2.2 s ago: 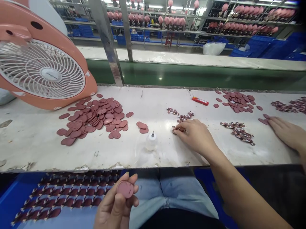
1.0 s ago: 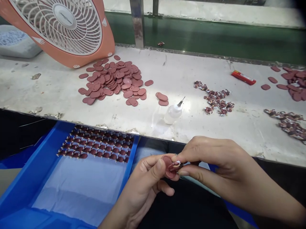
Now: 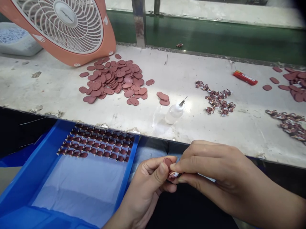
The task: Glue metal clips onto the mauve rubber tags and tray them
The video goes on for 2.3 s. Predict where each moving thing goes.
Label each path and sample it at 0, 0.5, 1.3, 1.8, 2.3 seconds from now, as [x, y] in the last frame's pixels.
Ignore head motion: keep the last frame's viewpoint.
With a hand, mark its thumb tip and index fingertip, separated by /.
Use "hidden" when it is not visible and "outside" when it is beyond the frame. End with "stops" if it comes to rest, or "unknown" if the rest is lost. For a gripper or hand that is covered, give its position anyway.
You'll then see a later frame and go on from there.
mauve oval rubber tag: [168, 167] [168, 168] [164, 166] [160, 165] [164, 148]
small brown and silver clip: [174, 175] [174, 181] [168, 177] [163, 166] [167, 156]
left hand: [169, 160]/[176, 165] [169, 163]/[177, 163] [163, 160]/[174, 168] [155, 157]/[164, 166] [146, 149]/[160, 147]
right hand: [179, 191]/[172, 177] [182, 178]/[170, 180] [178, 182]/[170, 188] [173, 174]/[160, 163] [174, 159]/[168, 154]

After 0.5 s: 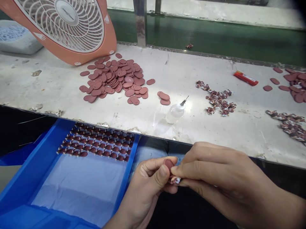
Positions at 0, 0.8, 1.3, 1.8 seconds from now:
mauve oval rubber tag: [169, 167] [165, 166] [161, 164] [165, 147]
small brown and silver clip: [175, 180] [169, 176] [164, 166] [168, 155]
left hand: [170, 162]/[178, 163] [163, 159]/[175, 167] [156, 156]/[164, 165] [147, 148]/[160, 146]
right hand: [183, 177]/[171, 179] [179, 181]/[171, 187] [174, 173]/[161, 162] [175, 158]/[169, 153]

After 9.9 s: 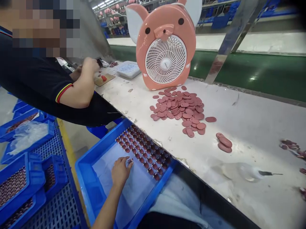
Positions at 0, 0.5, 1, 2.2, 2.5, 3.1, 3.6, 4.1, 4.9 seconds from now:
clear needle-tip glue bottle: [241, 172] [241, 172] [241, 172] [241, 172] [241, 172] [251, 173] [283, 200] [289, 204] [278, 203]
pile of mauve rubber tags: [179, 109] [179, 109] [179, 109] [179, 109] [179, 109] [180, 107] [198, 121] [189, 127] [195, 128]
pile of brown and silver clips: [294, 150] [294, 150] outside outside outside outside stops

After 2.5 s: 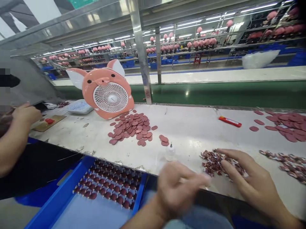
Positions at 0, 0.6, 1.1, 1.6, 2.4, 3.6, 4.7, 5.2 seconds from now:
clear needle-tip glue bottle: [170, 153] [174, 154] [185, 161] [188, 162] [187, 165] [185, 164] [180, 162] [182, 159]
pile of mauve rubber tags: [131, 127] [132, 129] [142, 134] [146, 141] [147, 140] [145, 140] [145, 136] [148, 136]
left hand: [194, 176]/[201, 170] [149, 126]/[149, 122] [157, 142]/[162, 138] [148, 113]/[147, 109] [139, 129]/[140, 123] [138, 117]/[138, 113] [163, 138]/[163, 136] [170, 190]/[179, 188]
right hand: [224, 164]/[218, 151] [170, 157]/[171, 152] [180, 163]/[181, 155] [182, 164]/[184, 156] [181, 168]/[183, 157] [180, 167]/[183, 156] [178, 164]/[178, 155] [192, 204]/[189, 193]

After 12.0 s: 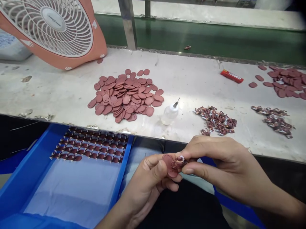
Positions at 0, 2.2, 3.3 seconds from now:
mauve oval rubber tag: [170, 166] [168, 175] [158, 162]
small brown and silver clip: [179, 162] [176, 191] [162, 167]
left hand: [167, 158]/[177, 168] [171, 177]/[180, 179] [145, 156]/[168, 156]

